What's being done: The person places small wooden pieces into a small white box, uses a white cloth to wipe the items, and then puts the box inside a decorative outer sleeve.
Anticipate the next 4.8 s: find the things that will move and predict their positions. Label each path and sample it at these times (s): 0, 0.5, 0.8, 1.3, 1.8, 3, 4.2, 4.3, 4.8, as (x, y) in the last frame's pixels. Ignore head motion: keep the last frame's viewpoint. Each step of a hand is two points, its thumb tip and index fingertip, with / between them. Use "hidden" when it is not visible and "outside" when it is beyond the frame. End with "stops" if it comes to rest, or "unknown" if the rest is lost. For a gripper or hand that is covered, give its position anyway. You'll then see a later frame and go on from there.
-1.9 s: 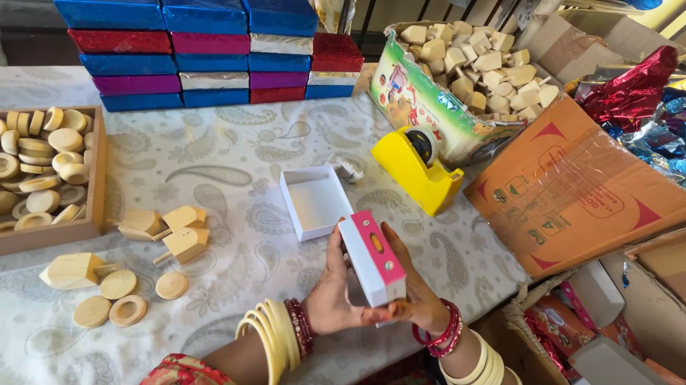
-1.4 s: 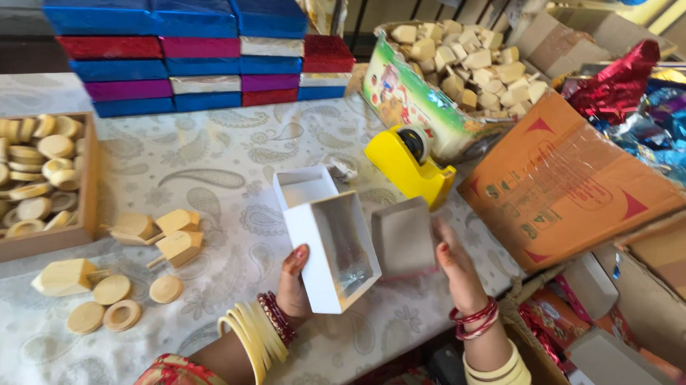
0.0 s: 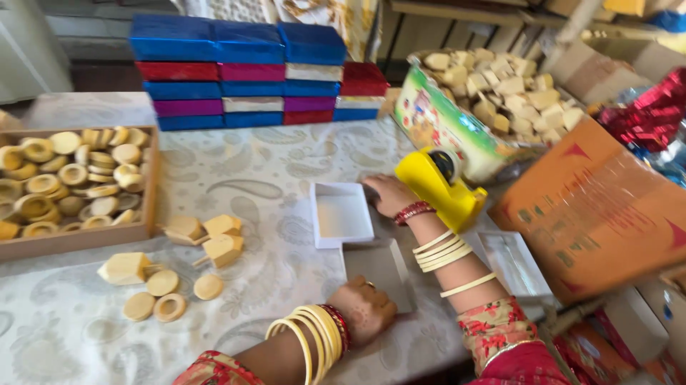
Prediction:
floral printed box lid with pink sides: (377, 276) (368, 252) (333, 205) (337, 220) (337, 212) (340, 211) (347, 213) stops
small plain white box: (341, 213) (324, 172) (330, 153) (335, 159) stops
small white cloth: (370, 190) (358, 163) (370, 150) (332, 193) (346, 200) (327, 222) hidden hidden (349, 235)
left hand: (387, 318)/(381, 313) (377, 294)/(374, 289) (330, 249)/(338, 235) (350, 251)/(317, 200) (342, 247)/(316, 226) (330, 244)/(317, 213) (318, 241)/(315, 220) (319, 240)/(314, 216) (321, 241)/(311, 211)
right hand: (376, 198)/(363, 178) (349, 169)/(357, 164) (361, 148)/(369, 154) (331, 193)/(335, 174) (354, 212)/(347, 207) (341, 232)/(326, 233) (345, 234)/(338, 226) (334, 231)/(325, 223) (341, 230)/(332, 227)

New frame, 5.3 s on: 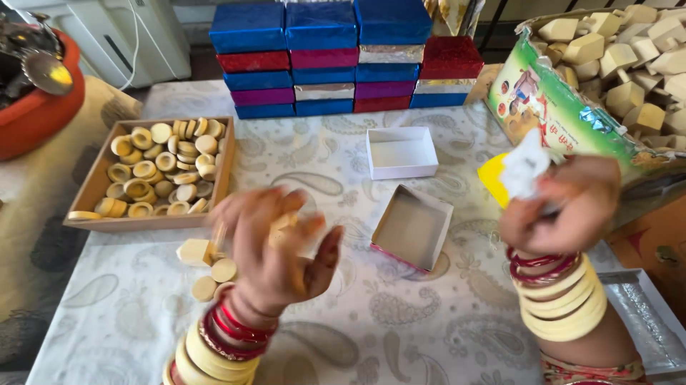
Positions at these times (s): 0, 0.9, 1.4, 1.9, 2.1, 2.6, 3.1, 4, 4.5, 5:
floral printed box lid with pink sides: (412, 228) (393, 231) (387, 225) (391, 224) (396, 227) (394, 225) (395, 225) (390, 223) stops
small white cloth: (525, 166) (419, 183) (399, 243) (381, 253) (406, 211) (405, 226) (411, 229) (390, 232) (385, 216) (379, 200)
left hand: (339, 223)/(300, 201) (357, 225)/(360, 220) (378, 269)/(355, 199) (380, 268)/(354, 193) (380, 268)/(359, 195) (379, 269)/(358, 193) (378, 267)/(359, 195) (378, 266)/(359, 192) (375, 266)/(357, 194) (372, 268)/(357, 195)
right hand: (538, 181)/(554, 172) (427, 184)/(419, 176) (404, 236)/(399, 232) (395, 238)/(381, 242) (413, 214)/(402, 215) (409, 225)/(403, 223) (408, 232)/(404, 229) (393, 232)/(389, 225) (389, 210)/(388, 208) (388, 205)/(385, 199)

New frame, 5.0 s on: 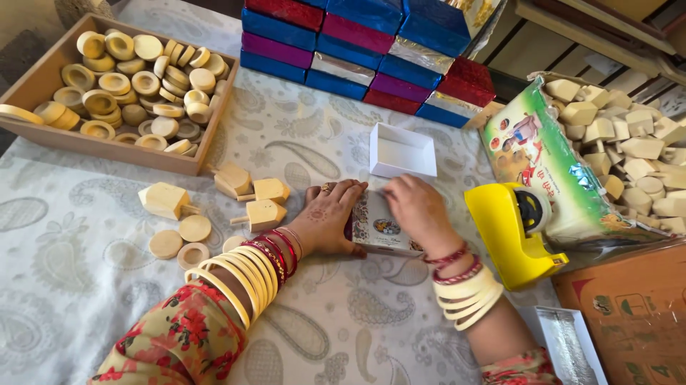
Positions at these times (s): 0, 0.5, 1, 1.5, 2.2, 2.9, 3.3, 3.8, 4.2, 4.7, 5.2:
floral printed box lid with pink sides: (386, 221) (386, 221) (385, 221) (385, 222) (407, 215) (406, 211) (418, 214) (407, 215) (409, 203) (410, 214) (388, 181)
small white cloth: (384, 192) (388, 194) (393, 196) (400, 199) (444, 196) (419, 205) (468, 221) (451, 217) (481, 185) (500, 216) (478, 254)
left hand: (362, 257)/(363, 182) (362, 256)/(362, 182) (363, 255)/(361, 182) (363, 256)/(361, 181) (362, 224)/(415, 226) (372, 230)/(417, 219) (366, 230)/(414, 217) (364, 226)/(406, 208) (379, 246)/(372, 166) (380, 251)/(377, 170) (372, 232)/(356, 161)
right hand: (391, 199)/(390, 193) (392, 197)/(392, 192) (391, 205)/(392, 200) (399, 204)/(402, 200) (447, 181)/(449, 171) (428, 200)/(422, 190) (468, 209)/(462, 207) (461, 207)/(448, 198) (484, 175)/(484, 162) (502, 207)/(499, 197) (474, 241)/(468, 235)

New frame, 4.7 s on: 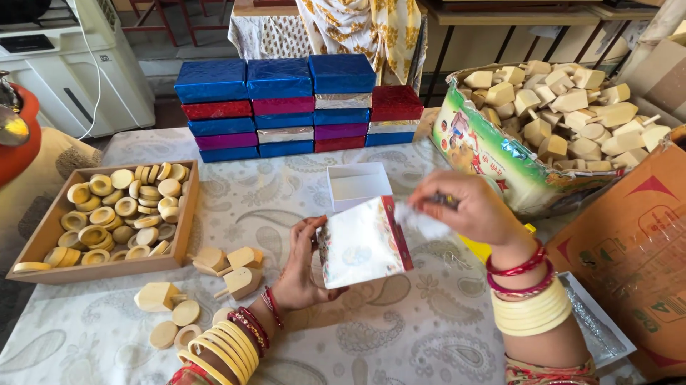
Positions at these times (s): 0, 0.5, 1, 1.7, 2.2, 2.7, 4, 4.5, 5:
floral printed box lid with pink sides: (362, 243) (338, 219) (356, 224) (357, 230) (335, 215) (333, 224) (344, 284) (312, 222) (296, 213)
small white cloth: (422, 220) (412, 261) (347, 221) (398, 175) (368, 294) (385, 287) (356, 248) (385, 257) (371, 250)
left hand: (347, 285)/(319, 215) (339, 270)/(305, 212) (344, 266)/(341, 238) (344, 267)/(347, 245) (321, 266)/(328, 227) (345, 285)/(291, 212) (351, 303)/(340, 241) (310, 257)/(313, 225) (303, 254)/(312, 244)
right hand: (421, 212)/(414, 205) (406, 251)/(398, 247) (363, 237)/(348, 218) (406, 181)/(397, 172) (348, 278)/(343, 268) (361, 250)/(359, 250) (359, 243)/(350, 234) (374, 241)/(371, 233) (371, 243)/(371, 235)

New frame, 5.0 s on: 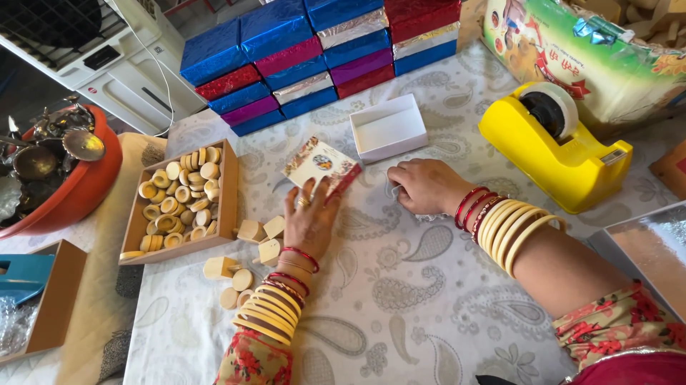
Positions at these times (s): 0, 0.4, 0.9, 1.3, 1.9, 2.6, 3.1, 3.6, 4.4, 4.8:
small white cloth: (402, 200) (403, 202) (404, 206) (405, 202) (371, 227) (380, 211) (387, 198) (385, 213) (366, 225) (394, 204)
wooden spinning top: (274, 227) (278, 228) (282, 230) (377, 233) hidden hidden (368, 225) (371, 222) (369, 230) (368, 235)
left hand: (329, 213)/(338, 201) (312, 208)/(316, 193) (290, 236)/(275, 219) (374, 252)/(360, 213) (359, 239)/(357, 199) (358, 235)/(360, 224) (360, 237)/(361, 230) (358, 233)/(364, 231) (360, 231)/(360, 230) (358, 230)/(355, 228)
right hand: (401, 192)/(400, 183) (401, 194)/(398, 185) (397, 196)/(396, 188) (396, 191)/(394, 184) (384, 231)/(363, 214) (371, 245)/(352, 226) (388, 211)/(373, 203) (401, 214)/(378, 216) (390, 231)/(370, 240) (399, 210)/(383, 205)

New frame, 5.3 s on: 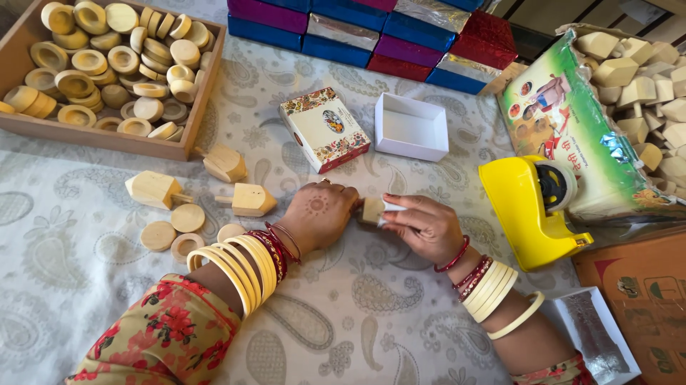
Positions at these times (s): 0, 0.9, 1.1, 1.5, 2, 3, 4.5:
small white cloth: (390, 212) (390, 211) (403, 203) (388, 204) (387, 208) (383, 206) (393, 223)
wooden spinning top: (371, 211) (370, 209) (371, 208) (369, 205) (369, 201) (365, 203) (375, 228)
left hand: (350, 208)/(348, 203) (350, 205)/(346, 202) (349, 205)/(346, 201) (349, 204)/(345, 201) (353, 208)/(345, 202) (374, 230)/(361, 183) (365, 238)/(370, 213)
right hand: (388, 226)/(385, 217) (403, 221)/(393, 221) (408, 216)/(399, 214) (395, 218)/(387, 219) (400, 217)/(391, 218) (377, 221)/(380, 199) (395, 226)/(390, 210)

